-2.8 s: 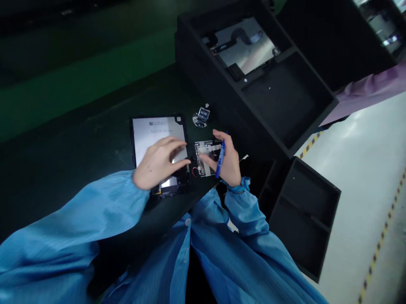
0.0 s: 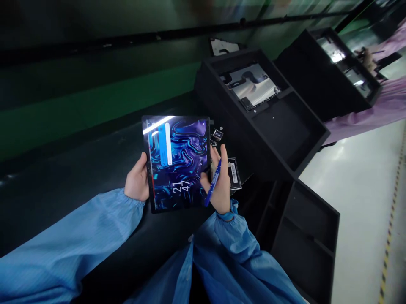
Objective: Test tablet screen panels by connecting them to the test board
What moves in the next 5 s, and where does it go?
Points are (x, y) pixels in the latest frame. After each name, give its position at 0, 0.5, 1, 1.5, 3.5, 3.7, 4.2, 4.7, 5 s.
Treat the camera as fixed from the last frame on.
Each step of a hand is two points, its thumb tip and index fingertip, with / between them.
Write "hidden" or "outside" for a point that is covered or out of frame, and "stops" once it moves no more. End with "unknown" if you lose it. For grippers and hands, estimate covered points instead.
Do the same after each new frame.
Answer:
tablet screen panel with flex cable: (178, 163) (179, 163) (183, 165) (185, 166) (185, 177) (187, 177) (191, 176) (181, 164) (181, 164)
blue marker pen: (214, 182) (233, 171) (218, 173) (250, 185) (211, 132) (212, 132) (212, 133) (246, 136) (188, 172)
left hand: (149, 149)/(170, 152) (147, 153)/(164, 150) (152, 152)/(170, 152) (153, 153)/(169, 153) (158, 154)/(173, 153) unknown
right hand: (201, 172)/(224, 144) (215, 155)/(228, 133) (196, 161)/(205, 166) (228, 170)/(230, 176) (196, 130)/(189, 105) (196, 131)/(190, 103) (202, 129)/(193, 106) (223, 123)/(223, 111) (176, 190)/(168, 159)

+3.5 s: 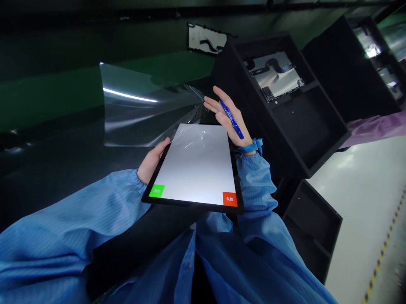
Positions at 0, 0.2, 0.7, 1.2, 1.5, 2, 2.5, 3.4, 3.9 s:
tablet screen panel with flex cable: (197, 165) (199, 164) (205, 164) (194, 151) (194, 151) (191, 149) stops
blue marker pen: (232, 119) (233, 119) (233, 120) (275, 124) (202, 159) (249, 166) (241, 168) (218, 172) (222, 174)
right hand: (219, 114)/(210, 88) (219, 115)/(212, 87) (225, 113)/(216, 89) (251, 108)/(251, 95) (188, 176)/(184, 144) (239, 151)/(235, 147) (236, 156)/(232, 155) (217, 168)/(218, 166) (219, 169)/(220, 167)

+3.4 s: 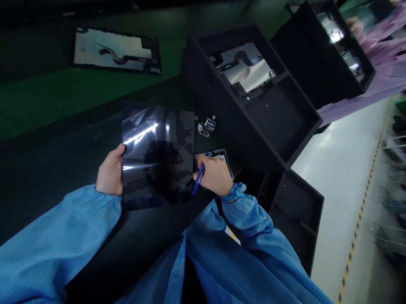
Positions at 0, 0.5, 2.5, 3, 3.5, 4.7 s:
tablet screen panel with flex cable: (243, 68) (243, 68) (243, 68) (243, 68) (243, 68) (271, 58)
blue marker pen: (200, 175) (203, 177) hidden hidden (220, 136) (226, 179)

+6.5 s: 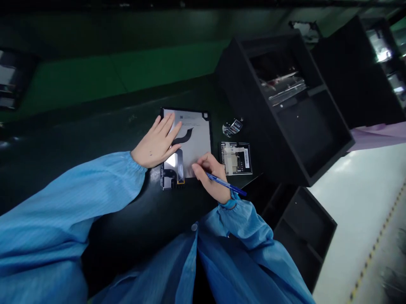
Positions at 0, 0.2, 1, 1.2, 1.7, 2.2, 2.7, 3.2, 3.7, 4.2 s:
blue marker pen: (226, 185) (222, 179) (222, 150) (208, 143) (230, 159) (243, 154) (239, 164) (238, 165) (229, 164) (222, 179)
left hand: (181, 146)/(181, 124) (181, 145)/(184, 134) (174, 134)/(181, 137) (173, 132)/(181, 136) (212, 149)/(213, 146) (219, 155)/(216, 155) (219, 159)/(218, 158) (219, 159)/(218, 158) (218, 158)/(217, 159) (165, 140)/(157, 120)
right hand: (192, 165)/(197, 171) (192, 165)/(203, 177) (205, 128)/(202, 128) (188, 127)/(194, 124) (216, 145)/(220, 134) (244, 147)/(240, 148) (238, 150)/(239, 150) (238, 151)/(238, 151) (223, 156)/(229, 151) (214, 170)/(217, 146)

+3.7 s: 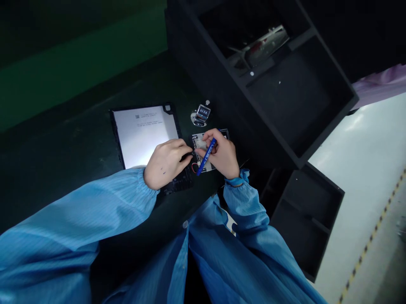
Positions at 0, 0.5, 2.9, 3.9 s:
tablet screen panel with flex cable: (148, 149) (151, 154) (151, 150) (157, 148)
blue marker pen: (206, 157) (195, 177) (214, 177) (215, 154)
left hand: (191, 153)/(192, 153) (109, 150)/(103, 126) (113, 143)/(133, 138) (112, 143)/(135, 137)
right hand: (198, 149)/(203, 142) (185, 168)/(182, 141) (202, 157)/(212, 135) (199, 117)/(201, 105)

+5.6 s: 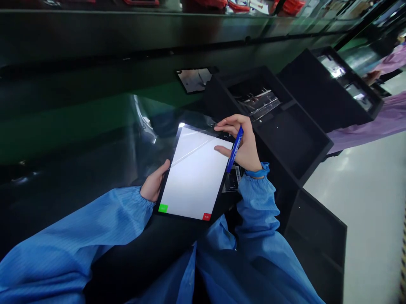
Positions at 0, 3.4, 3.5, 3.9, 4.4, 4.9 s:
tablet screen panel with flex cable: (193, 173) (188, 161) (188, 160) (187, 162) (182, 158) (181, 159)
blue marker pen: (235, 149) (251, 141) (252, 144) (195, 177) (237, 181) (234, 182)
left hand: (172, 160)/(185, 161) (163, 157)/(176, 154) (163, 157)/(176, 154) (165, 157)/(180, 154) (158, 156)/(173, 152) (155, 158)/(168, 152)
right hand: (215, 151)/(225, 122) (245, 125)/(237, 117) (246, 126)/(239, 118) (184, 188)/(176, 161) (227, 165)/(221, 162) (227, 167)/(223, 166)

